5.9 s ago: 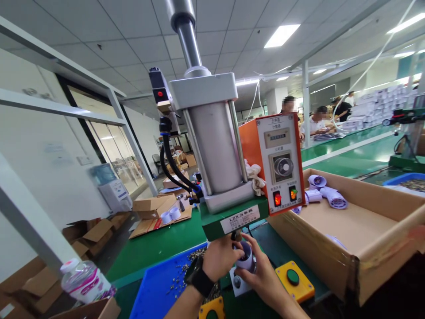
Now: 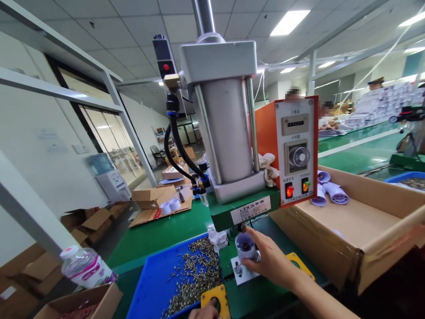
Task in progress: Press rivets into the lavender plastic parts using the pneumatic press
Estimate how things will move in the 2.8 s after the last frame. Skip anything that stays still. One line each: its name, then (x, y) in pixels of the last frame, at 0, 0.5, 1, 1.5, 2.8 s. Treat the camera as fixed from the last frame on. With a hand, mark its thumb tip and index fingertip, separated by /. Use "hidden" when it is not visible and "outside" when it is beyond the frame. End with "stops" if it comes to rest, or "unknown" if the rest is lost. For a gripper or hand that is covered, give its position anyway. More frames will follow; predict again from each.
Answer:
right hand: (247, 263)/(240, 231) (274, 266)/(268, 247) (265, 260)/(261, 235) (242, 259)/(244, 225) (300, 283)/(293, 270)

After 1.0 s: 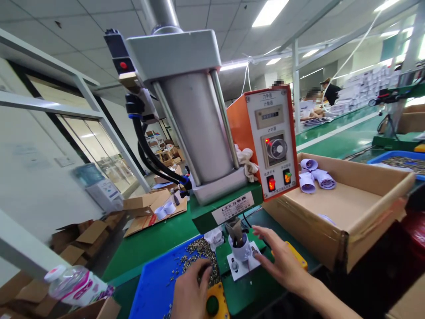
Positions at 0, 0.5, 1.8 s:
left hand: (210, 262)/(213, 260) (229, 235)/(230, 234) (214, 302)/(219, 300)
right hand: (259, 255)/(253, 231) (236, 258)/(236, 223) (294, 273)/(287, 261)

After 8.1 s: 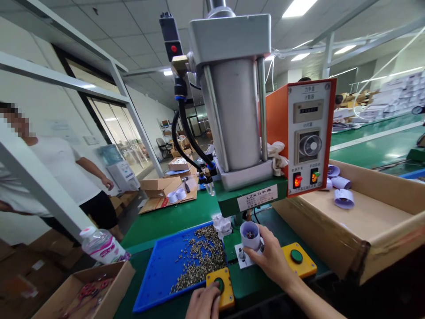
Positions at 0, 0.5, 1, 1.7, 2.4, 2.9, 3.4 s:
right hand: (246, 245)/(246, 229) (294, 265)/(288, 252) (282, 253)/(279, 237) (245, 245)/(246, 217) (265, 246)/(263, 229) (296, 264)/(291, 256) (289, 254)/(284, 246)

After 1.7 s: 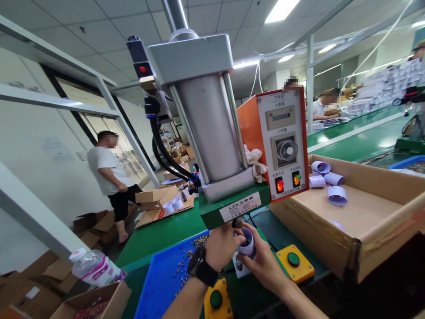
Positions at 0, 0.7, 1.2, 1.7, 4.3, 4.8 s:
lavender plastic part: (337, 195) (337, 195) (337, 195) (337, 195) (243, 236) (244, 245)
left hand: (240, 237)/(241, 232) (230, 241)/(231, 236) (212, 282)/(217, 280) (216, 262)/(216, 268) unknown
right hand: (241, 255)/(241, 225) (262, 254)/(259, 236) (295, 269)/(290, 261) (287, 260)/(282, 252) (243, 243)/(239, 220) (265, 255)/(260, 236)

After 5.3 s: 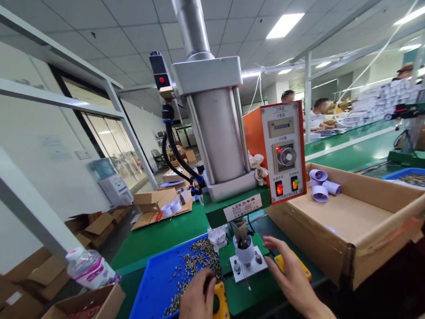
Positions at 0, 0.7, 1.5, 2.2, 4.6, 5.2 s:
lavender plastic part: (320, 193) (320, 193) (320, 193) (320, 193) (248, 233) (246, 247)
left hand: (212, 272)/(216, 270) (240, 242)/(242, 240) unknown
right hand: (267, 258)/(264, 241) (241, 258)/(240, 229) (289, 271)/(285, 263) (272, 254)/(267, 245) (247, 240)/(247, 219) (246, 257)/(241, 230)

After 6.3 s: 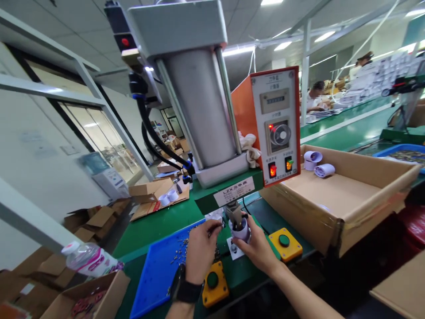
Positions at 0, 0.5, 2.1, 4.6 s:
lavender plastic part: (324, 171) (324, 171) (324, 171) (285, 191)
left hand: (220, 226)/(224, 224) (236, 222)/(237, 223) (208, 256)/(211, 251) (205, 248)/(213, 246)
right hand: (234, 237)/(236, 212) (236, 237)/(235, 211) (278, 235)/(272, 231) (284, 195)/(281, 180)

